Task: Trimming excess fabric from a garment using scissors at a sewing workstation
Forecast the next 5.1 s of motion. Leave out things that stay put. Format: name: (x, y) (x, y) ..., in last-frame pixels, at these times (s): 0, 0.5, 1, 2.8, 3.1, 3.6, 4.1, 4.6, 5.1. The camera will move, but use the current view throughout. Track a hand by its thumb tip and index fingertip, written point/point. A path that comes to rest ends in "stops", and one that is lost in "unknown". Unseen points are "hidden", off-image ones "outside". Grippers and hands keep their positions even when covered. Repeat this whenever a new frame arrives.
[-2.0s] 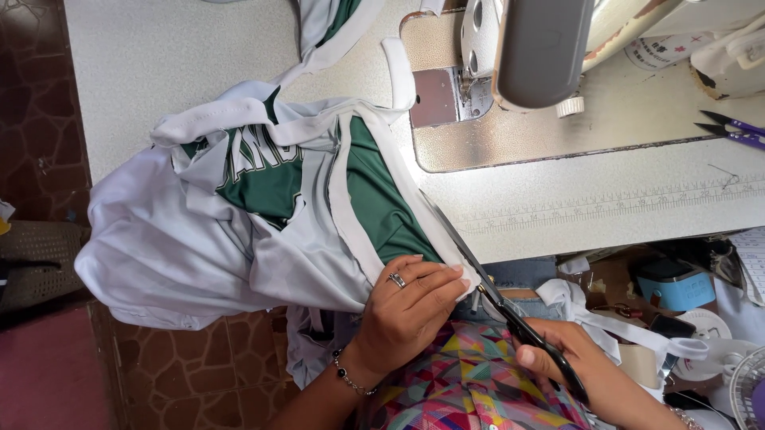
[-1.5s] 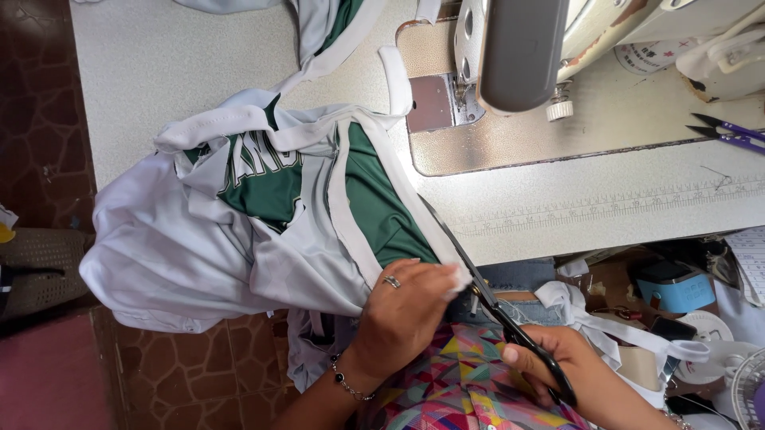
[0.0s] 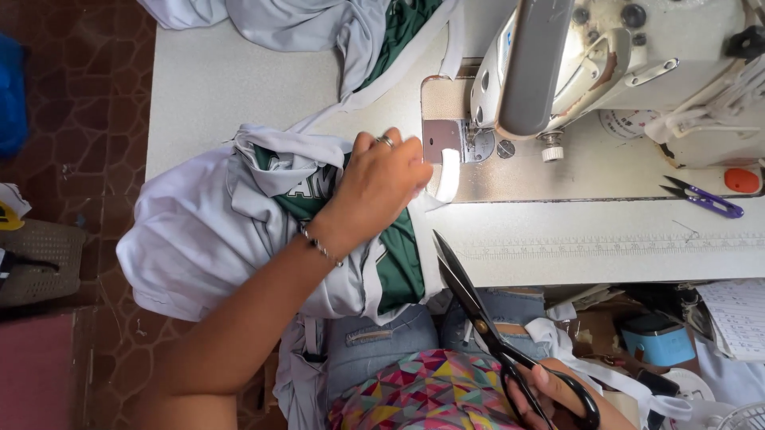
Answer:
large black tailor scissors: (484, 328) (456, 287) (452, 279) (669, 354) (598, 244) (579, 184) stops
white and green jersey: (263, 227) (259, 223) (255, 221) (299, 243) (296, 240) (286, 249) (259, 258) (279, 259) (294, 241)
left hand: (412, 176)/(407, 187) (408, 215)/(405, 185) (406, 216)/(399, 190) (433, 258)/(434, 256) (440, 225)/(428, 195) (424, 192)/(429, 197) (368, 212)/(366, 205) (392, 194)/(398, 183) (413, 201)/(398, 194)
right hand: (534, 363)/(552, 400) (477, 332)/(483, 369) (458, 324)/(485, 361) (677, 403)/(709, 415) (605, 301)/(622, 298) (452, 286)/(462, 282) (384, 292)/(398, 278) (468, 319)/(466, 324) (452, 253)/(442, 230)

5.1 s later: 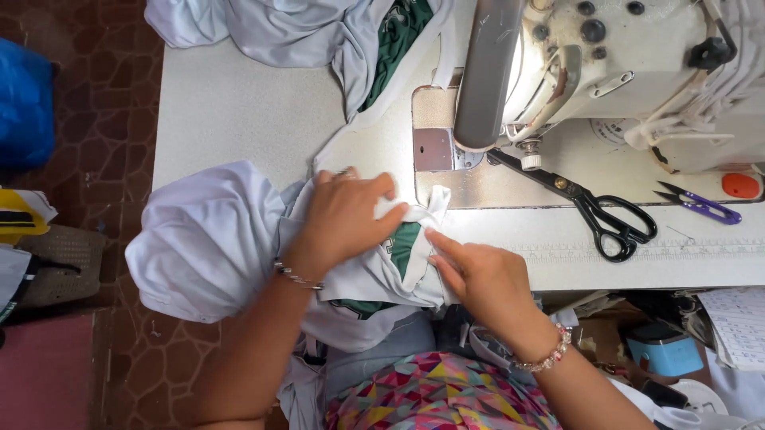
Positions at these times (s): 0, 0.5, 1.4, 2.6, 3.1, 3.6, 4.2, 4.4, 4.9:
large black tailor scissors: (568, 189) (568, 189) (572, 263) (476, 307) (487, 311) (486, 308) (489, 324) (494, 321) (484, 308)
white and green jersey: (287, 248) (286, 252) (284, 240) (274, 237) stops
left hand: (401, 209)/(387, 203) (403, 188)/(405, 193) (421, 255)/(419, 247) (430, 268)/(428, 266) (431, 270)/(429, 268) (434, 283)/(434, 280) (438, 278)/(438, 275) (437, 285)/(436, 282) (437, 292)/(436, 288)
right hand: (441, 259)/(432, 237) (428, 281)/(430, 256) (610, 342)/(596, 314) (494, 369)/(525, 387) (504, 367)/(538, 387) (505, 362)/(535, 375) (509, 384)/(529, 409) (517, 376)/(540, 405) (505, 365)/(540, 383)

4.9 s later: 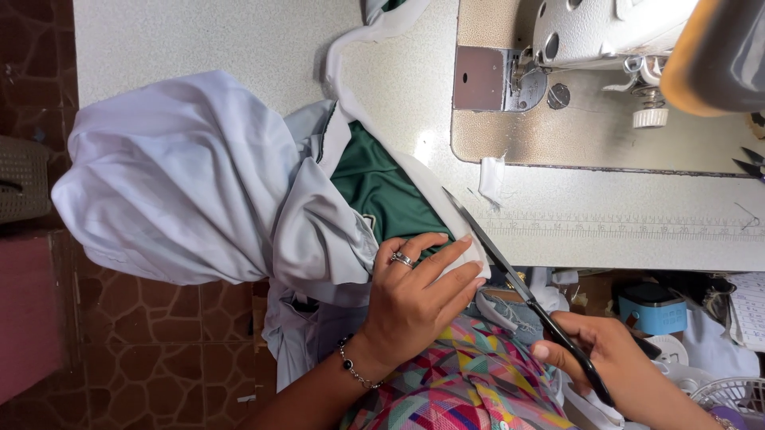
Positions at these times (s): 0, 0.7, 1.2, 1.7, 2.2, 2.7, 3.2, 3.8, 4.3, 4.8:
large black tailor scissors: (520, 287) (516, 282) (531, 306) (534, 307) (531, 308) (513, 297) (514, 295) (505, 283) (487, 263) (468, 237)
white and green jersey: (271, 189) (268, 193) (270, 205) (269, 205) (270, 192) (262, 189) (260, 188) (258, 192) (251, 192) (249, 190)
left hand: (478, 273)/(478, 270) (425, 226)/(445, 208) (368, 148)/(372, 151) (382, 156)/(382, 157) (424, 206)/(409, 141) (421, 207)/(400, 138) (421, 214)/(399, 142) (425, 223)/(398, 148) (420, 223)/(390, 153) (389, 188)/(370, 162)
right hand: (528, 343)/(566, 365) (526, 335)/(568, 358) (533, 352)/(572, 367) (533, 354)/(562, 366) (535, 355)/(540, 371) (524, 347)/(508, 352) (521, 347)/(557, 374) (509, 330)/(557, 367) (495, 317)/(515, 339) (475, 289)/(520, 311)

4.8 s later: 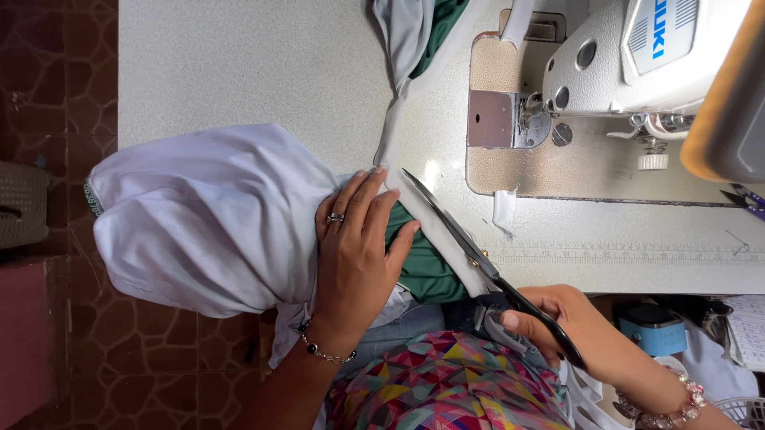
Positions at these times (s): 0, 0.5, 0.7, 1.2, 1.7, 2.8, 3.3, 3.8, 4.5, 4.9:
large black tailor scissors: (485, 265) (494, 264) (545, 259) (599, 346) (549, 334) (602, 208) (622, 234) (629, 232) (554, 305) (519, 289)
white and green jersey: (285, 223) (282, 229) (282, 232) (277, 263) (262, 257) outside (294, 381) hidden hidden hidden
white and green jersey: (421, 33) (421, 33) (421, 33) (421, 33) (421, 33) (421, 33) (421, 33) (421, 33) (409, 11) (390, 36)
left hand: (414, 220)/(398, 197) (404, 213)/(380, 184) (391, 198)/(382, 176) (453, 311)/(444, 268) (430, 349)/(434, 291) outside (267, 353)/(261, 334) (442, 256)/(427, 255) (410, 220)/(411, 195) (389, 219)/(411, 209)
right hand: (495, 315)/(538, 336) (500, 311)/(559, 333) (553, 310)/(595, 334) (612, 375)/(639, 384) (579, 363)/(635, 339) (597, 251)/(634, 263) (606, 268)/(644, 281) (614, 268)/(665, 287) (559, 332)/(588, 352) (536, 321)/(572, 336)

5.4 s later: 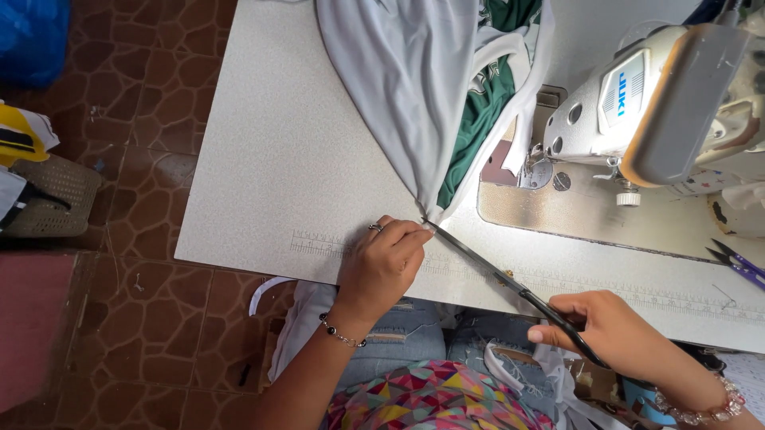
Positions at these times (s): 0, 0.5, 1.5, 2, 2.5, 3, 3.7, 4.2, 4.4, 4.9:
large black tailor scissors: (507, 281) (645, 278) (680, 254) (680, 254) (680, 254) (680, 254) (660, 270) (570, 403) (547, 375) (531, 366)
white and green jersey: (424, 84) (433, 69) (355, 200) (366, 227) (355, 215) (355, 208) (367, 206) (364, 205) (360, 198) (350, 196)
left hand: (414, 239)/(429, 232) (411, 240)/(455, 239) (422, 191)/(429, 157) (454, 197)/(470, 188) (440, 146)/(458, 157) (440, 146)/(446, 112) (494, 313)/(500, 310) (498, 318)/(509, 315) (497, 317)/(507, 316) (496, 317)/(503, 317)
right hand: (525, 330)/(585, 330) (634, 325)/(666, 348) (455, 331)/(449, 330) (520, 339)/(520, 327) (506, 304)/(503, 282) (514, 314)/(512, 303) (665, 344)/(668, 320) outside outside outside

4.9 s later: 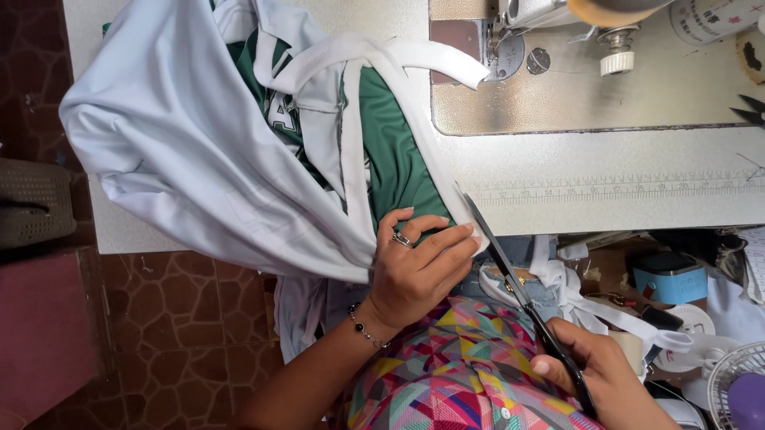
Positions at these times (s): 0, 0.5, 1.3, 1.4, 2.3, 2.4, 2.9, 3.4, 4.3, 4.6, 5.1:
large black tailor scissors: (516, 288) (509, 278) (503, 259) (501, 254) (489, 237) (489, 234) (484, 229) (563, 305) (504, 267) (492, 253) (500, 255)
white and green jersey: (263, 137) (269, 137) (268, 129) (267, 129) (266, 133) (266, 132) (272, 138) (267, 130) (264, 140) (250, 134) (245, 133)
left hand: (469, 244)/(476, 244) (470, 255)/(478, 253) (463, 258)/(470, 253) (462, 260)/(469, 254) (459, 265)/(467, 260) (460, 266)/(468, 261) (462, 276)/(470, 272) (453, 130)/(455, 117) (445, 179)/(436, 136) (441, 179)/(430, 138) (440, 183)/(428, 147)
right hand: (530, 353)/(556, 366) (518, 338)/(540, 362) (513, 318)/(534, 361) (511, 313)/(533, 359) (493, 294)/(516, 337) (491, 290)/(513, 333) (478, 285)/(502, 313) (571, 337)/(569, 381) (515, 310)/(524, 353) (496, 306)/(525, 334) (503, 304)/(538, 334)

